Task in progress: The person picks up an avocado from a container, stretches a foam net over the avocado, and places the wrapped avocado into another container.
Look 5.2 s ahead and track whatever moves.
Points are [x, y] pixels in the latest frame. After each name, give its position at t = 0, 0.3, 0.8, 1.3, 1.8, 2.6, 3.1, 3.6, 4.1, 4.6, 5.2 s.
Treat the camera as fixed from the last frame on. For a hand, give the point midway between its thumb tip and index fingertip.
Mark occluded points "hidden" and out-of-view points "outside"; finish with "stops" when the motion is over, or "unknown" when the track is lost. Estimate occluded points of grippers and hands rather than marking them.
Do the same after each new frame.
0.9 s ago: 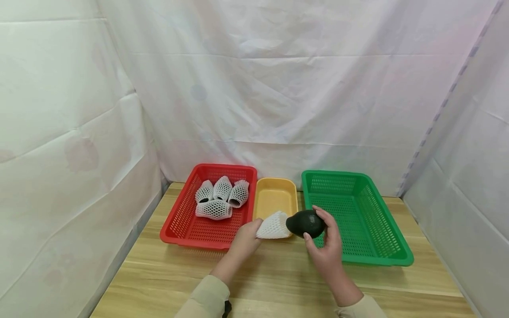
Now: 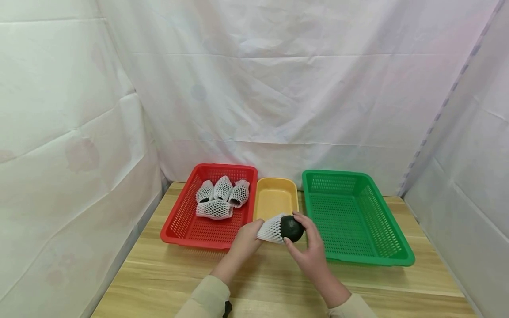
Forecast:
dark green avocado: [288, 229] [285, 229] [281, 230] [279, 229] [280, 230] [290, 219] [289, 218] [282, 221] stops
white foam net sleeve: [271, 230] [271, 230] [271, 231] [269, 230] [271, 231] [276, 219] [275, 215] [275, 217] [279, 214] [282, 214] [283, 215]
left hand: [267, 233] [267, 233] [267, 234] [270, 232] [272, 231] [268, 216] [269, 218] [276, 217] [273, 218] stops
right hand: [291, 230] [287, 230] [283, 231] [282, 231] [285, 232] [297, 223] [300, 222] [287, 225] [282, 219] stops

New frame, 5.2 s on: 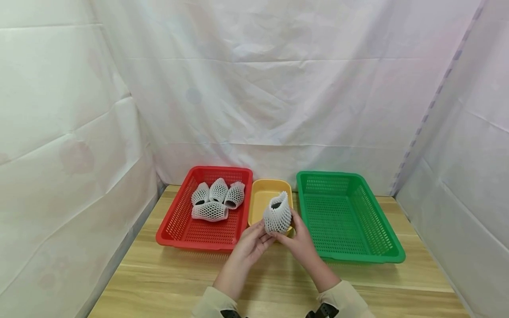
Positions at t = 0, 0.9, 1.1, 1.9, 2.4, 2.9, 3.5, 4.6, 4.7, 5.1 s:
dark green avocado: [278, 219] [276, 215] [275, 215] [271, 220] [262, 220] [242, 217] [222, 212] [209, 233] stops
white foam net sleeve: [278, 215] [275, 212] [275, 212] [271, 217] [262, 218] [245, 215] [227, 212] [212, 233] stops
left hand: [267, 221] [270, 219] [266, 218] [261, 219] [253, 213] [243, 216] [221, 214] [204, 235] stops
right hand: [278, 220] [285, 215] [286, 214] [282, 223] [271, 221] [253, 226] [232, 252] stops

